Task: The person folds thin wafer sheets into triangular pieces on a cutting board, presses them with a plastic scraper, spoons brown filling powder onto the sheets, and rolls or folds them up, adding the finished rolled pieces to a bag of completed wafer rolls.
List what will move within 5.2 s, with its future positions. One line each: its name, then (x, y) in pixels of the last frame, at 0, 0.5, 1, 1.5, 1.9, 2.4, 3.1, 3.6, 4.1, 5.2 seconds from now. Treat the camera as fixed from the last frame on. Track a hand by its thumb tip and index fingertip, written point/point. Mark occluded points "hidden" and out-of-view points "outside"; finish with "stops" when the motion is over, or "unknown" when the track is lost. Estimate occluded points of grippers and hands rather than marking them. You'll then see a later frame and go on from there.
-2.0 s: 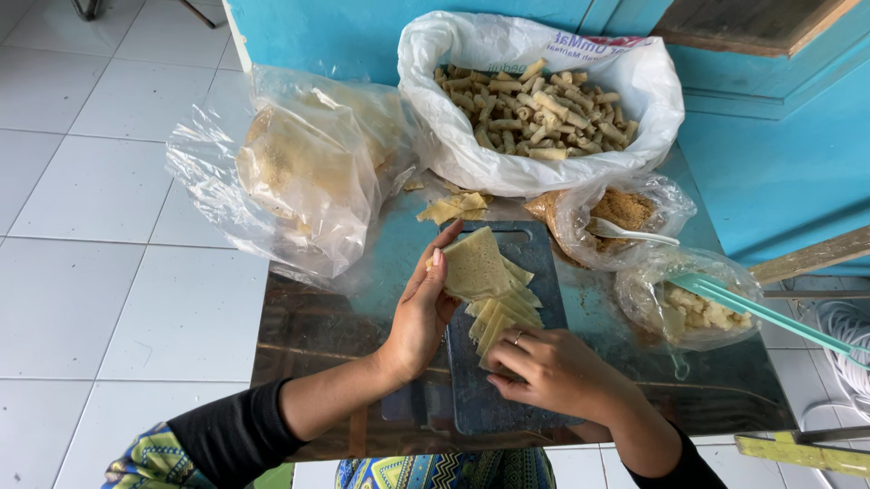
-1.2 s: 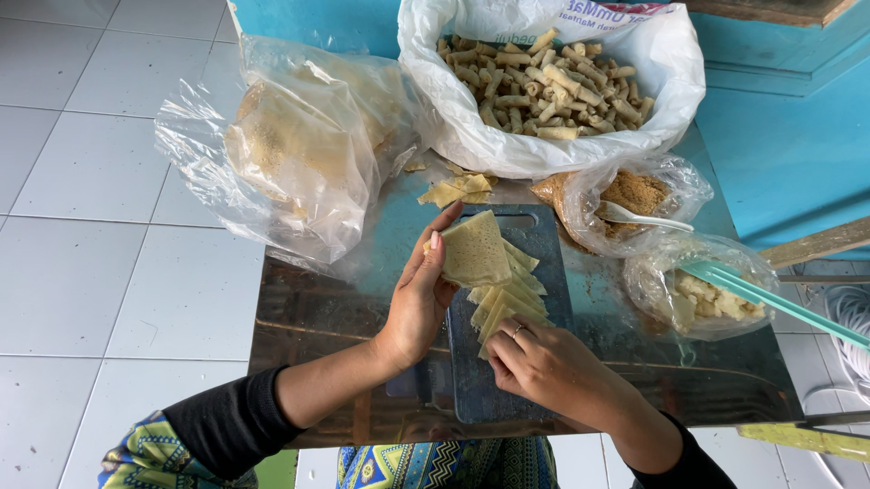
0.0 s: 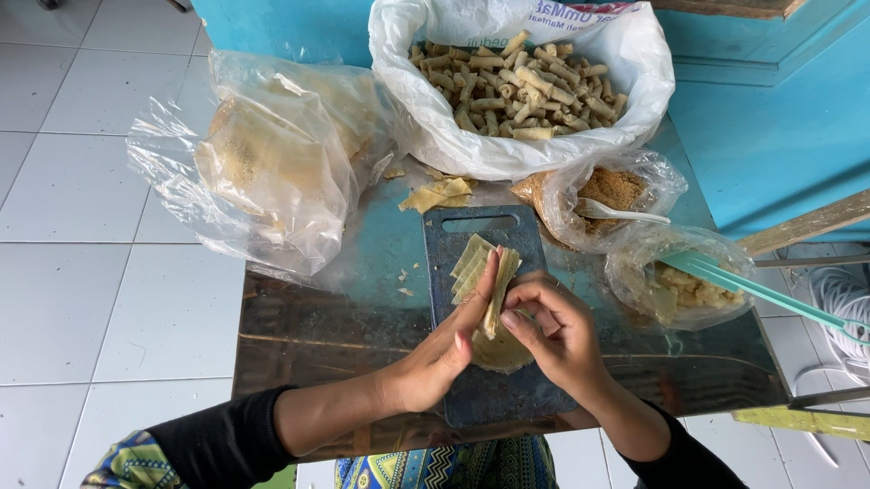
stack of triangular wafer sheets: (500, 289) (578, 301) (706, 301) (556, 240) (509, 269) (467, 262) (430, 277) (423, 276) (443, 269) (448, 277)
thin triangular wafer sheet: hidden hidden hidden hidden hidden (503, 282) (510, 339) (467, 373) stops
left hand: (458, 342)/(486, 253) (558, 370)/(560, 250) (762, 400)/(703, 238) (582, 297)/(567, 199) (500, 301)/(505, 245) (436, 248)/(469, 237) (392, 258)/(428, 240) (382, 260)/(421, 240) (394, 259)/(426, 230) (449, 299)/(457, 265)
right hand: (503, 321)/(503, 305) (574, 343)/(573, 329) (687, 322)/(689, 302) (567, 259)/(577, 240) (515, 295)/(526, 275) (522, 296)/(522, 269) (520, 335)/(531, 307) (481, 358)/(492, 337) (483, 309)/(492, 303) (468, 295)/(474, 281)

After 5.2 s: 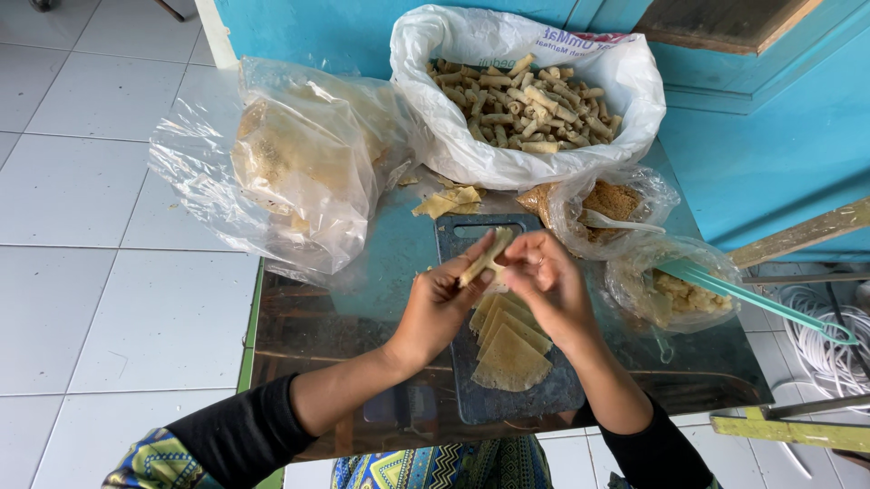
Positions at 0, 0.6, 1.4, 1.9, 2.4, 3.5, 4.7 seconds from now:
stack of triangular wafer sheets: (485, 257) (480, 265) (488, 269) (517, 287) (543, 304) (531, 330) (498, 323)
thin triangular wafer sheet: (503, 272) (580, 322) (520, 384) (512, 384) stops
left hand: (487, 280)/(494, 245) (469, 255)/(482, 234) (474, 256)/(489, 237) (493, 277)/(509, 250) (499, 310)/(534, 278) (524, 352)/(531, 296) (481, 309)/(493, 317)
right hand: (508, 275)/(513, 261) (595, 330)/(596, 318) (535, 379)/(545, 357) (559, 358)/(574, 341) (526, 335)/(536, 324) (550, 343)/(549, 334) (554, 354)/(554, 342)

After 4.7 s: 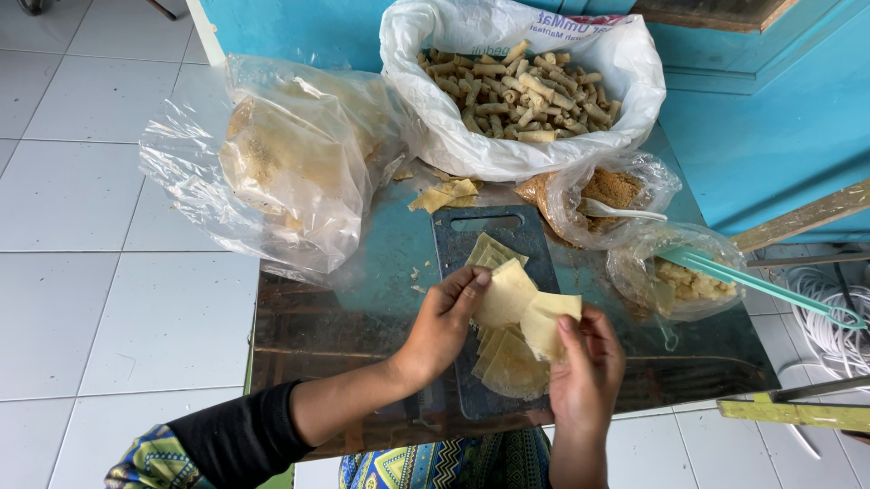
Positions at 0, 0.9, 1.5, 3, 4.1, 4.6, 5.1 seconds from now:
stack of triangular wafer sheets: (503, 293) (494, 276) (483, 271) (417, 258) stops
thin triangular wafer sheet: (548, 323) (514, 388) (527, 391) stops
mint green plastic scraper: (733, 274) (733, 274) (733, 274) (748, 292) (712, 282) (708, 282) (732, 275)
left hand: (483, 278)/(497, 288) (464, 259)/(479, 270) (486, 268)/(482, 253) (478, 280)/(482, 249) (484, 283)/(493, 252) (488, 281)/(495, 249) (489, 289)/(496, 254)
right hand: (567, 326)/(566, 314) (525, 373)/(544, 339) (617, 350)/(649, 330) (818, 347)/(801, 332) (678, 282)/(723, 260) (718, 280)/(715, 278) (698, 280)/(738, 275)

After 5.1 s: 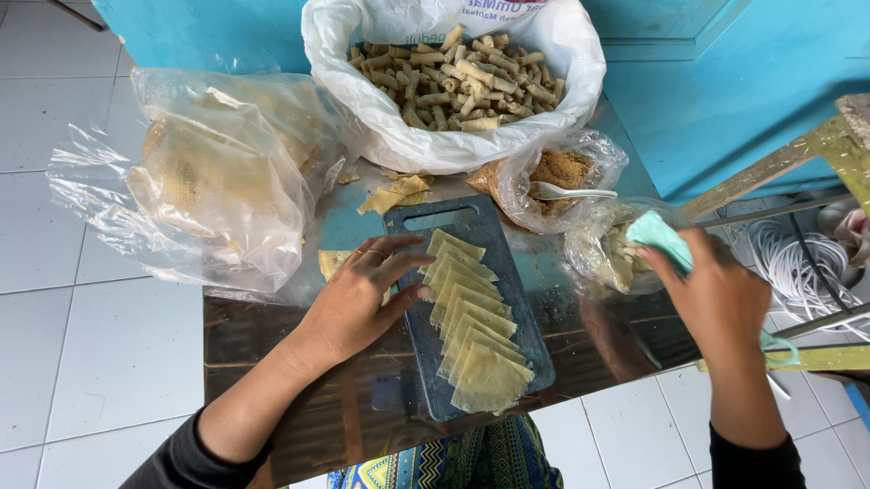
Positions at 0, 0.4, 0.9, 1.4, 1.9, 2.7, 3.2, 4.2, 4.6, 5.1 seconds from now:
mint green plastic scraper: (676, 249) (513, 334) (477, 345) (486, 321) (527, 312) (506, 354) (487, 322) (484, 288) (472, 278) (468, 266)
left hand: (427, 295)/(430, 257) (464, 395)/(470, 280) (458, 388)/(441, 267) (456, 386)/(436, 267) (458, 395)/(438, 290) (502, 418)/(446, 301) (493, 399)/(431, 291) (467, 361)/(441, 346) (460, 369)/(434, 347) (465, 376)/(443, 339)
right hand: (644, 256)/(681, 247) (499, 354)/(523, 324) (483, 363)/(488, 337) (488, 336)/(493, 310) (537, 327)/(533, 297) (506, 357)/(513, 334) (489, 324)/(498, 303) (484, 291)/(492, 270) (474, 283)/(482, 262) (466, 269)/(479, 250)

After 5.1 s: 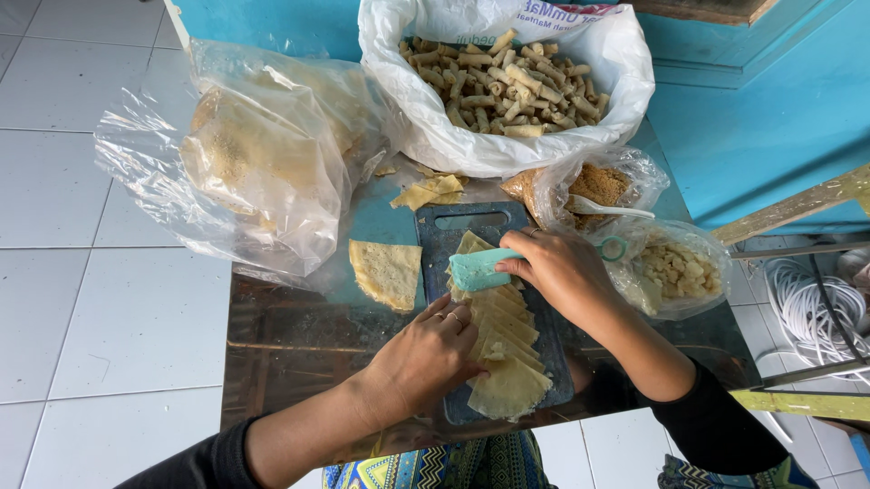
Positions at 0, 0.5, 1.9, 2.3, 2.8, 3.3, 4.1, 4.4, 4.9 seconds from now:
mint green plastic scraper: (502, 264) (503, 248) (546, 388) (564, 369) (559, 367) (564, 370) (554, 378) (537, 388) (558, 298)
left hand: (484, 377)/(464, 337) (478, 383)/(462, 340) (470, 393)/(461, 347) stops
right hand: (496, 268)/(511, 250) (495, 251)/(514, 237) (549, 394)/(562, 373) (561, 383)/(579, 370) (557, 376)/(573, 364) (563, 385)/(579, 370) (560, 386)/(580, 373) (544, 401)/(561, 387) (562, 306)/(579, 295)

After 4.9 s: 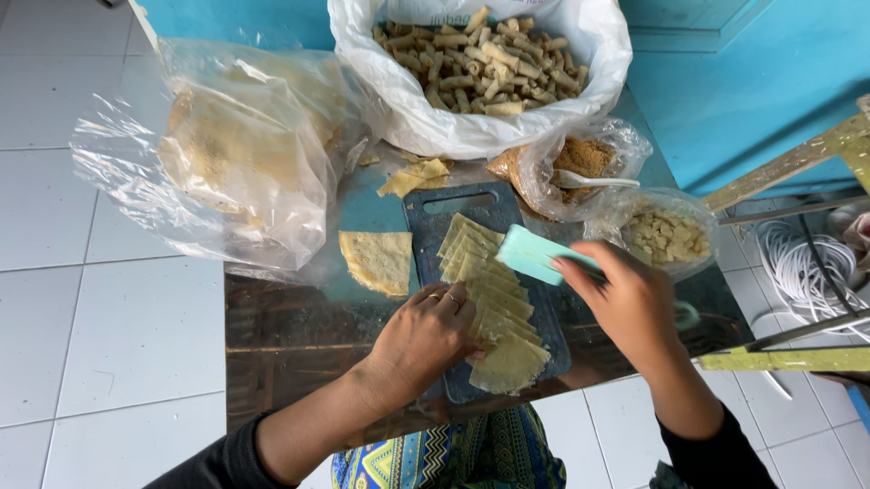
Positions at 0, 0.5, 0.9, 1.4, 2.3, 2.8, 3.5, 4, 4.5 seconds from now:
mint green plastic scraper: (555, 259) (521, 203) (507, 225) (512, 205) (703, 250) (700, 258) (690, 261) (718, 252) (699, 257)
left hand: (478, 361)/(464, 313) (476, 348)/(461, 303) (482, 325)/(471, 300) (474, 288)/(467, 256) (470, 299)/(464, 254) (469, 303)/(462, 256) stops
right hand: (560, 266)/(575, 254) (518, 203)/(537, 198) (500, 227)/(511, 217) (502, 205)/(519, 193) (710, 256)/(721, 255) (701, 262)/(718, 261) (688, 261)/(704, 261) (721, 260)/(735, 265) (700, 263)/(714, 265)

